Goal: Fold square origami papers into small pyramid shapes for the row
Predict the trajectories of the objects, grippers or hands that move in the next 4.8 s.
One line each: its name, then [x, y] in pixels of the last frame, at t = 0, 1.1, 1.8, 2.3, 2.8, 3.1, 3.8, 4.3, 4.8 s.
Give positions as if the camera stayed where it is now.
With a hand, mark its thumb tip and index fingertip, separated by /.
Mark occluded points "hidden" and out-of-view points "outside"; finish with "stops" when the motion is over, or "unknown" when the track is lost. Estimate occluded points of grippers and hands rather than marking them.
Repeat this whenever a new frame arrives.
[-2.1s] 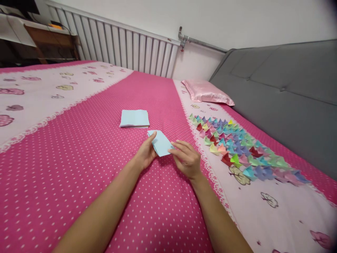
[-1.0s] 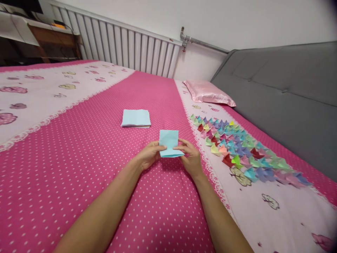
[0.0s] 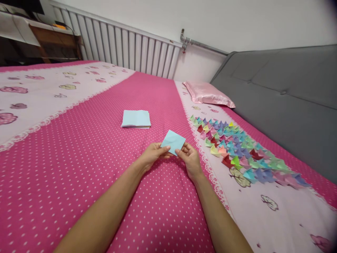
light blue origami paper: [173, 142] [175, 144] [174, 147] [175, 147] [164, 144] [164, 143] [166, 140] [170, 138] [170, 137]
left hand: [172, 147]/[175, 149] [172, 149]/[170, 154] [174, 158]/[170, 136] [177, 156]/[173, 136] [163, 142]/[163, 139] [162, 141]/[164, 139] [170, 148]/[172, 143] [173, 149]/[175, 149] [171, 146]/[173, 148]
right hand: [176, 150]/[178, 144] [178, 147]/[179, 149] [177, 148]/[176, 146] [185, 143]/[176, 144] [180, 148]/[178, 141] [176, 156]/[171, 146] [176, 152]/[173, 149] [176, 150]/[172, 149] [176, 149]/[179, 151]

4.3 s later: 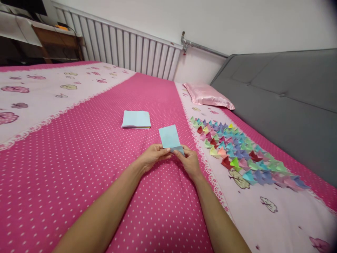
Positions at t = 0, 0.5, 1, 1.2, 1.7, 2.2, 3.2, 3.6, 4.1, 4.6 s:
light blue origami paper: [170, 138] [170, 138] [169, 137] [168, 139] [167, 141] [164, 141] [164, 135] [174, 139] [178, 144] [171, 146]
left hand: [173, 150]/[175, 150] [171, 147]/[173, 149] [171, 146]/[173, 148] [172, 150]/[171, 151] [173, 151]/[171, 153] [171, 150]/[168, 152] [163, 143]/[163, 144] [160, 143]/[162, 142] [169, 149]/[170, 144] [168, 148]/[171, 141]
right hand: [176, 151]/[172, 149] [176, 150]/[178, 152] [176, 150]/[184, 148] [178, 149]/[185, 146] [173, 152]/[179, 145] [182, 149]/[187, 144] [181, 148]/[183, 144] [177, 152]/[190, 134] [180, 152]/[179, 148] [178, 155]/[172, 150]

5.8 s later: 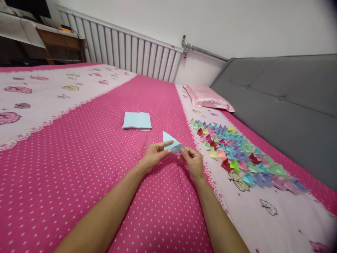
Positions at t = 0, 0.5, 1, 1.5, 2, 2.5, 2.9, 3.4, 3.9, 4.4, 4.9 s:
light blue origami paper: [172, 143] [172, 143] [177, 142] [175, 143] [176, 144] [175, 145] [174, 144] [170, 143] [179, 149] [177, 154] [177, 155]
left hand: [174, 150]/[174, 141] [174, 151]/[175, 142] [176, 152]/[169, 137] [175, 153]/[174, 148] [175, 152]/[175, 151] [176, 154]/[175, 156] [176, 153]/[174, 155] [172, 152]/[170, 155] [173, 148]/[173, 154] [172, 147]/[171, 155] [173, 148]/[170, 156]
right hand: [181, 149]/[179, 152] [182, 149]/[184, 152] [186, 148]/[194, 150] [183, 149]/[190, 148] [178, 152]/[182, 146] [176, 154]/[181, 147] [177, 152]/[182, 145] [193, 146]/[193, 143] [177, 155]/[179, 147] [186, 149]/[182, 147] [186, 148]/[182, 147]

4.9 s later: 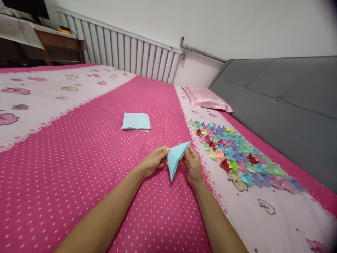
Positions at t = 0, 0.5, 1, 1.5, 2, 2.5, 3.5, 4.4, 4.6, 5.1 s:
light blue origami paper: [176, 156] [176, 157] [176, 159] [176, 158] [176, 157] [176, 154] [175, 165] [170, 167] stops
left hand: [171, 149]/[169, 157] [172, 150]/[170, 158] [175, 152]/[172, 161] [174, 152]/[174, 161] [174, 151]/[172, 160] [171, 148]/[169, 157] [171, 163]/[181, 154] [168, 165]/[171, 160] [169, 168]/[169, 155] [169, 170]/[168, 157]
right hand: [185, 149]/[181, 148] [186, 148]/[181, 148] [186, 148]/[180, 148] [186, 149]/[182, 147] [182, 152]/[180, 145] [178, 154]/[177, 147] [176, 158]/[173, 149] [172, 168]/[168, 157] [169, 169]/[169, 155] [169, 172]/[171, 157]

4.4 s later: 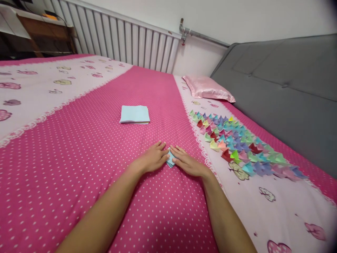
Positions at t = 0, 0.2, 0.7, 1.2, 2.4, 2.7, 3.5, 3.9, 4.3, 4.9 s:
left hand: [168, 157]/[171, 152] [169, 160]/[169, 147] [169, 162]/[168, 149] [164, 162]/[162, 159] [166, 162]/[172, 161] [167, 163]/[170, 162] [165, 153]/[162, 152] [166, 154]/[163, 151] [160, 153]/[161, 151] [158, 154]/[163, 154]
right hand: [172, 159]/[168, 149] [169, 161]/[169, 147] [170, 163]/[171, 150] [181, 164]/[177, 162] [178, 164]/[172, 154] [178, 161]/[173, 156] [175, 156]/[177, 152] [174, 156]/[176, 151] [180, 158]/[178, 151] [183, 159]/[175, 151]

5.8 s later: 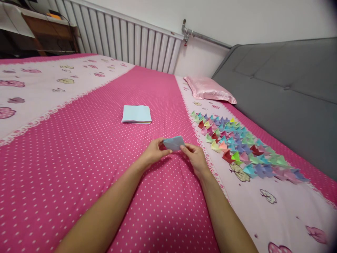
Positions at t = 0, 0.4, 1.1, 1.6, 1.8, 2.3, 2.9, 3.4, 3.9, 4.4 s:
left hand: [173, 151]/[173, 144] [171, 145]/[171, 144] [175, 148]/[175, 147] [177, 150]/[177, 149] [177, 153]/[177, 152] [177, 153]/[176, 153] [172, 144]/[177, 145] [174, 141]/[178, 147] [177, 145]/[179, 149] [177, 147]/[176, 150]
right hand: [181, 146]/[178, 145] [176, 148]/[176, 144] [178, 148]/[181, 135] [179, 147]/[184, 133] [179, 147]/[184, 132] [180, 147]/[181, 143] [181, 150]/[175, 143] [176, 151]/[173, 149] [181, 146]/[188, 141] [179, 147]/[179, 146]

